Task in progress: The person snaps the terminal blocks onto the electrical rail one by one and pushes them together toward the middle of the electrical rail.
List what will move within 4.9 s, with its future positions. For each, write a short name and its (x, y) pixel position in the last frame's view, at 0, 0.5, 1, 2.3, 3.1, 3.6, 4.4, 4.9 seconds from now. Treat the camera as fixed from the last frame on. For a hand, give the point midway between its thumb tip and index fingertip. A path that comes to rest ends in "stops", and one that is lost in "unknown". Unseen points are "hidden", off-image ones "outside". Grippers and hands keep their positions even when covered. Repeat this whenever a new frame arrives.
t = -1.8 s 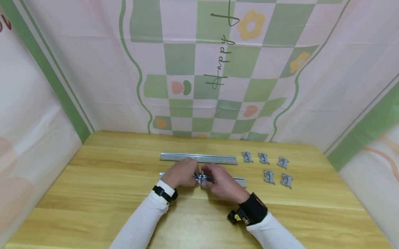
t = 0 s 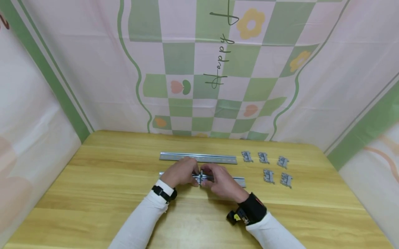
right hand: (208, 176) (208, 175) (208, 174) (248, 163) (262, 166) (267, 170) (270, 175) (269, 176)

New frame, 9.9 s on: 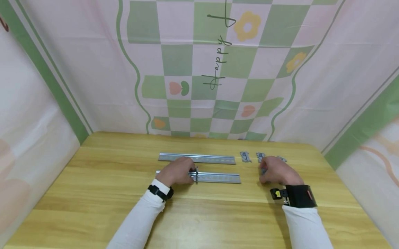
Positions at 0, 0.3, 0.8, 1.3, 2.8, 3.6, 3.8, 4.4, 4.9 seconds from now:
gray terminal block: (264, 172) (263, 170) (261, 168) (258, 166) (250, 162) (245, 161) (243, 161) (239, 160) (236, 160)
right hand: (268, 175) (267, 173) (264, 169) (261, 168) (255, 162) (250, 161) (248, 161) (245, 160) (242, 160)

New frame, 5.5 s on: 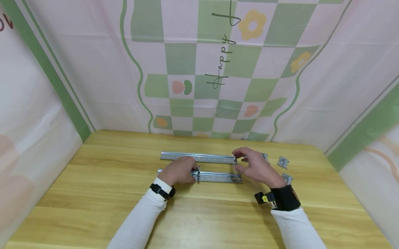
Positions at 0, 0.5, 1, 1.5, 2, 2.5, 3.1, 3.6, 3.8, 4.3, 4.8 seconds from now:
gray terminal block: (236, 160) (233, 160) (229, 161) (224, 164) (220, 166) (216, 168) (213, 171) (211, 173) stops
right hand: (241, 160) (239, 160) (236, 161) (231, 164) (226, 166) (223, 167) (220, 170) stops

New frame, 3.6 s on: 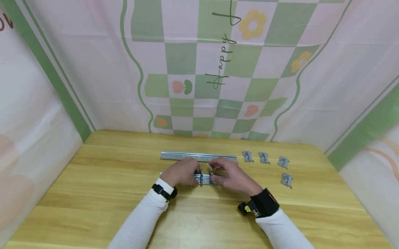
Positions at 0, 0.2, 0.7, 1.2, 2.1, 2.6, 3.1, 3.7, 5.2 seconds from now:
gray terminal block: (211, 172) (210, 173) (211, 174) (210, 174) (209, 174) (207, 175) stops

